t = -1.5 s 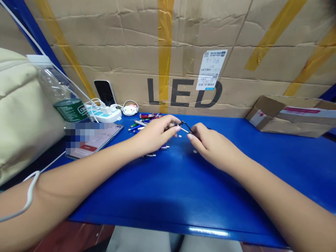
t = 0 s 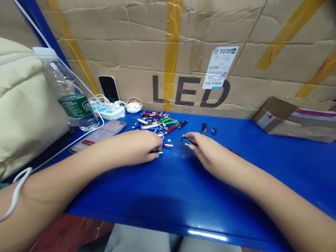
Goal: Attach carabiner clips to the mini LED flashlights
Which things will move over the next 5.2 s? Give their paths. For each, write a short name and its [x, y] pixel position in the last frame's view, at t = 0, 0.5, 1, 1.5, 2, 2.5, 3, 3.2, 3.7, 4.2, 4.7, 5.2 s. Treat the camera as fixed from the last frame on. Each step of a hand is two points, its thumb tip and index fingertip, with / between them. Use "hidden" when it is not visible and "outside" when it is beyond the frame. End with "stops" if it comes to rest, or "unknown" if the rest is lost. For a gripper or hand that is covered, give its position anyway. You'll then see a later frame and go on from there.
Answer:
black mini LED flashlight: [155, 152] [173, 148] [175, 144] [156, 121] hidden hidden hidden hidden hidden hidden hidden hidden
black carabiner clip: [214, 131] [214, 131] [214, 131] [214, 131] [214, 132] [217, 123] [228, 121] [230, 121] [234, 122] [217, 130] [192, 144] [189, 149]
black mini LED flashlight: [204, 128] [204, 128] [204, 128] [204, 128] [204, 128] [204, 128] [204, 128] [204, 128] [204, 129] [187, 135] [170, 140] [172, 141]
left hand: [158, 153]/[158, 154] [179, 151]/[178, 150] [181, 145]/[177, 145] [164, 121]/[164, 118] [160, 123]/[158, 122] [215, 120]/[211, 125] [226, 121]/[224, 122] [227, 122]/[225, 123] [205, 128]/[207, 132] [193, 140]/[193, 139] [180, 141]/[177, 141] [183, 146]/[173, 151]
right hand: [187, 143]/[182, 138] [187, 146]/[178, 138] [186, 141]/[178, 133] [210, 130]/[203, 124] [215, 132]/[215, 137] [214, 124]/[216, 121] [221, 124]/[214, 125] [223, 124]/[216, 127] [227, 124]/[229, 129] [209, 133]/[212, 139] [187, 150]/[192, 153] [185, 154]/[189, 155]

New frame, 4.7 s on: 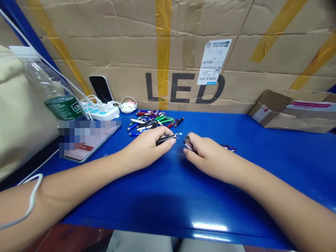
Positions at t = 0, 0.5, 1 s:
black carabiner clip: [188, 143] [185, 148] [181, 145]
left hand: [175, 140]/[173, 141] [179, 145]/[169, 151] [179, 143]/[169, 149]

